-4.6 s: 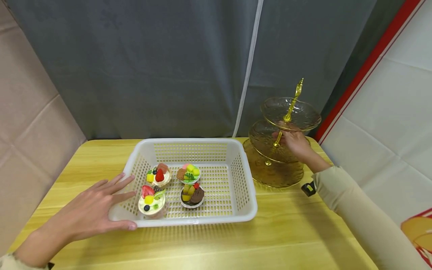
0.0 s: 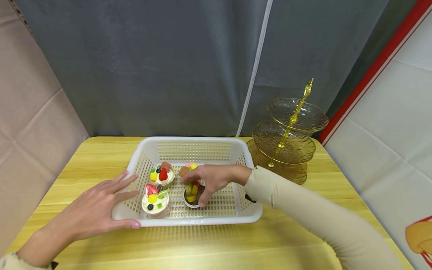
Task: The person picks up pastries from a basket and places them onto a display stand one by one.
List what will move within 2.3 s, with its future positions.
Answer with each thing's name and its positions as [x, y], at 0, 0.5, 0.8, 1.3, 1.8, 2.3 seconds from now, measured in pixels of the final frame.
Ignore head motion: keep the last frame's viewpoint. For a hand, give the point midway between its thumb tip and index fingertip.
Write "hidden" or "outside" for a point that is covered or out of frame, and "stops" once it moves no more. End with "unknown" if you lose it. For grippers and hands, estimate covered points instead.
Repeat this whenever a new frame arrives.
chocolate cupcake with fruit: [195, 196] [195, 196] [193, 196] [190, 196] [187, 195] [188, 186]
right hand: [188, 197] [187, 200] [190, 202] [188, 199] [185, 197] [185, 188]

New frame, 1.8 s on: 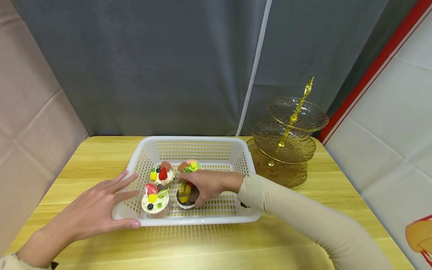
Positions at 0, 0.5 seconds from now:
chocolate cupcake with fruit: [187, 195] [188, 186]
right hand: [185, 197] [185, 188]

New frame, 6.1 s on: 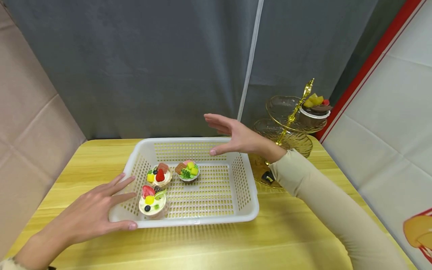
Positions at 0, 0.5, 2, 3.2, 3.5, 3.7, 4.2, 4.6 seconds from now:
green cupcake with yellow fruit: [188, 171] [188, 171] [187, 171] [186, 167] [187, 161] [188, 159] [196, 147] [212, 146]
right hand: [207, 132] [192, 144] [182, 171] [183, 169] [183, 164] [183, 161] [191, 150] [206, 149]

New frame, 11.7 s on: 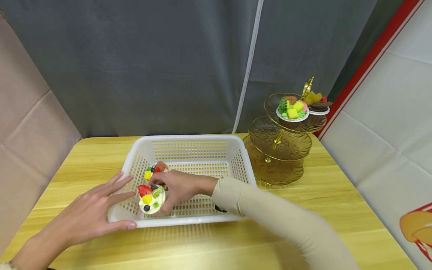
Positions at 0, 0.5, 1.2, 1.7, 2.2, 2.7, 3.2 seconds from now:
cream cupcake with strawberry and kiwi: [152, 200] [156, 186] [185, 159] [206, 152] [227, 149] [249, 147] [262, 146]
right hand: [152, 201] [156, 188] [186, 161] [207, 155] [229, 151] [255, 148] [268, 144]

